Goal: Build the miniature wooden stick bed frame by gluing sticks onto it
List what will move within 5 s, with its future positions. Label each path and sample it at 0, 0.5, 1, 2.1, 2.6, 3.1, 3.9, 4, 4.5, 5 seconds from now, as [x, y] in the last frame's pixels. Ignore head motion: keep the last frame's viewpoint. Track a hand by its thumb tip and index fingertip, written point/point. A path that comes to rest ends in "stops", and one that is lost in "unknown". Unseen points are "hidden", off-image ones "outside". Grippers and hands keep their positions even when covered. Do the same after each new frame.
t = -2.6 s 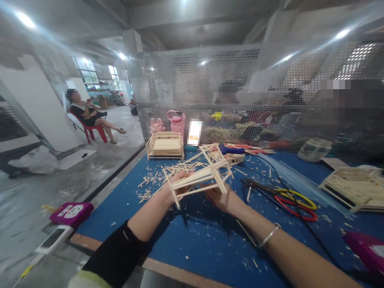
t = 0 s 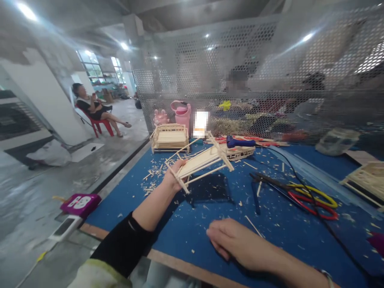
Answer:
miniature wooden stick bed frame with open rails: [199, 162] [211, 162] [210, 164] [221, 168] [221, 168] [223, 169] [227, 173] stops
left hand: [190, 161]/[193, 159] [191, 160]/[192, 160] [199, 164]/[195, 162] [218, 177]/[216, 173] [223, 180]/[220, 177] [224, 182]/[220, 178] [224, 230]/[232, 225] [220, 227]/[226, 222] [194, 195]/[190, 209] [218, 202]/[220, 202]
right hand: [201, 219]/[217, 234] [198, 188]/[204, 201] [216, 196]/[232, 214] [235, 273]/outside [244, 184]/[234, 170] [198, 276]/outside [233, 230]/[205, 222] [227, 244]/[199, 222] [237, 256]/[215, 225] [232, 207]/[232, 196]

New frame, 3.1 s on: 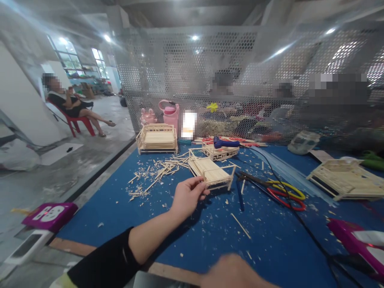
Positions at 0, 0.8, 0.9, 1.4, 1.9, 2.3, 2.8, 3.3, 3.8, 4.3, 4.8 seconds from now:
miniature wooden stick bed frame with open rails: [211, 170] [215, 175] [215, 175] [215, 175] [215, 175] [215, 175] [215, 175] [213, 174] [214, 171] [221, 167] [217, 175]
left hand: [211, 184]/[208, 180] [212, 232]/[220, 226] [208, 230]/[214, 224] [182, 199]/[179, 213] [206, 204]/[208, 203] [209, 201]/[211, 217] [213, 264]/[211, 276] unknown
right hand: [187, 284]/outside [220, 232]/[194, 226] [215, 247]/[188, 226] [225, 258]/[204, 228] [219, 207]/[219, 197] [207, 209]/[215, 222] [222, 211]/[221, 202] [217, 181]/[217, 186] [215, 179]/[218, 185] [228, 177]/[237, 188] [228, 185]/[236, 199]

